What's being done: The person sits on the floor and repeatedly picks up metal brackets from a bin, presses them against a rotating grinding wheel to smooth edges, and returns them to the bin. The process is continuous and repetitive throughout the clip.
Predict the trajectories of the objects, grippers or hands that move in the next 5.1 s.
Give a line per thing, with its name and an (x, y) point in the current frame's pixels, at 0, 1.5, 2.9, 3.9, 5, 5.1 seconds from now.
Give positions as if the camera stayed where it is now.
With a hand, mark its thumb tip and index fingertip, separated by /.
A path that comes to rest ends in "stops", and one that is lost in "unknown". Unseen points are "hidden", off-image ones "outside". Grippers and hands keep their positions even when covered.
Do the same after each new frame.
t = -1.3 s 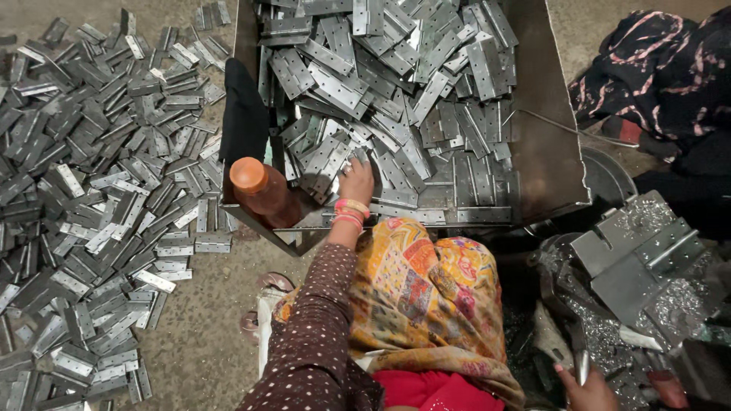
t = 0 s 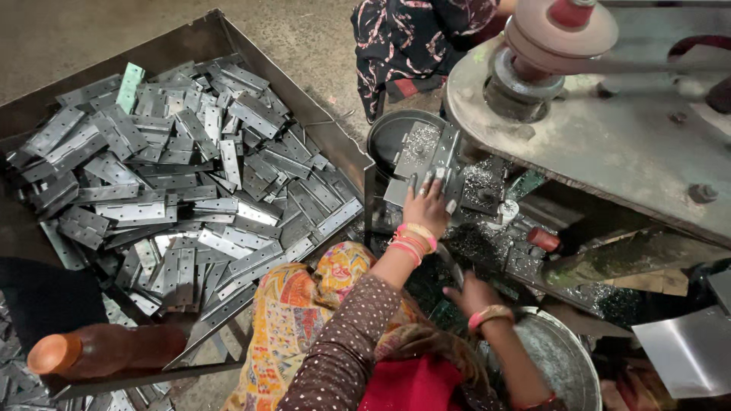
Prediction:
steel hinge with holes: (443, 163) (442, 172) (451, 165) (448, 214) (439, 182) (440, 178)
left hand: (446, 209)/(441, 190) (447, 197)/(442, 189) (445, 201)/(443, 196) (435, 238)/(435, 225) (443, 220)/(435, 207) (444, 211)/(435, 204)
right hand: (445, 292)/(465, 285) (444, 302)/(458, 298) (448, 299)/(466, 291) (446, 288)/(467, 280) stops

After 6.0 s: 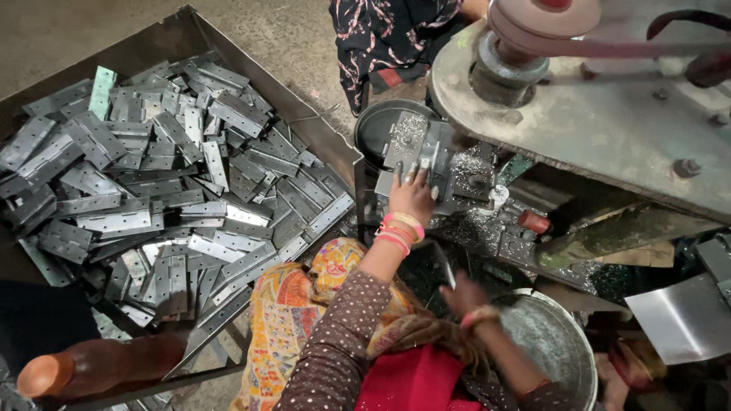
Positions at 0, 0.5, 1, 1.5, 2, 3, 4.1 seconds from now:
steel hinge with holes: (431, 162) (431, 163) (431, 165) (435, 152) (434, 151) (433, 145) (435, 155)
curved metal lever handle: (447, 271) (451, 265) (448, 270) (447, 269) (452, 257) (452, 262) (447, 273)
left hand: (433, 189)/(426, 184) (428, 200)/(426, 194) (425, 205)/(426, 190) (433, 193)/(432, 183) stops

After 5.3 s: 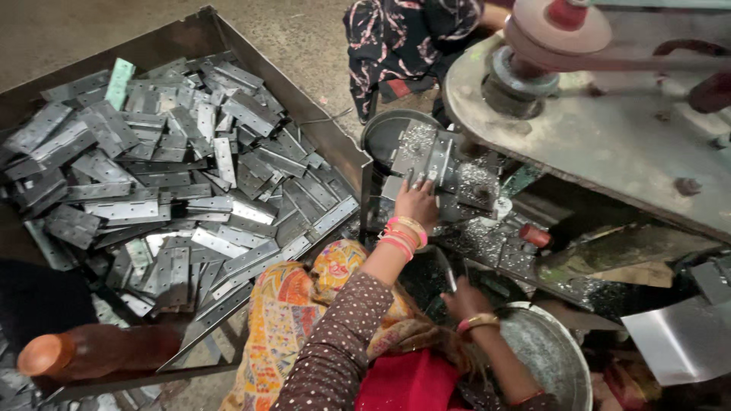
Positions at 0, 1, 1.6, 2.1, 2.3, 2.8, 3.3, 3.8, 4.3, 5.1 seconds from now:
steel hinge with holes: hidden hidden hidden hidden hidden hidden hidden hidden (193, 268) (313, 207)
curved metal lever handle: (449, 274) (450, 265) (454, 256) (447, 276) (449, 272) (451, 261) (451, 262) (474, 261) (494, 256) (455, 263)
left hand: (433, 203)/(431, 197) (434, 214)/(429, 214) (434, 209)/(430, 210) (434, 210)/(430, 211) (434, 215)/(429, 216) (431, 224)/(425, 224) (447, 179)/(436, 172) (379, 237)/(371, 222) (209, 272)/(190, 268) (305, 218)/(299, 199)
right hand: (443, 296)/(461, 289) (446, 285)/(463, 278) (450, 277)/(468, 268) (444, 292)/(459, 289) (446, 290)/(461, 285) (447, 283)/(461, 264) (445, 284)/(463, 272) (459, 278)/(481, 257) (474, 268)/(495, 250) (449, 285)/(467, 268)

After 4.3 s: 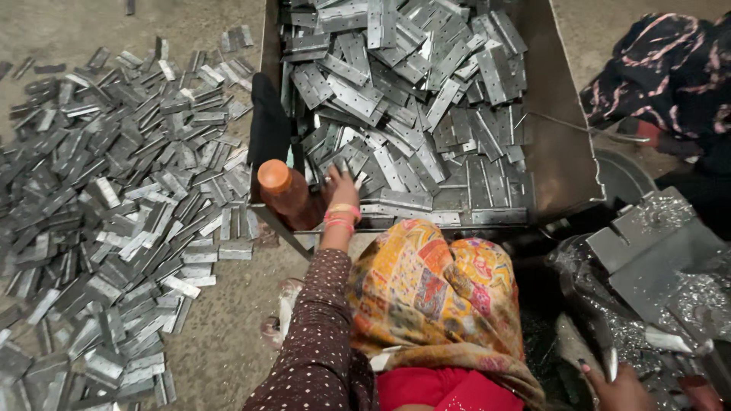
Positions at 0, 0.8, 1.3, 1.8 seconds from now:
steel hinge with holes: (346, 167) (482, 190) (602, 252) (562, 259)
curved metal lever handle: (610, 363) (567, 337) (560, 334) (591, 352)
left hand: (354, 178)/(344, 165) (467, 194)/(476, 175) (575, 294)/(581, 281) (550, 294)/(553, 277)
right hand: (578, 355)/(615, 358) (544, 350)/(576, 351) (535, 346)/(564, 351) (565, 365)/(596, 358)

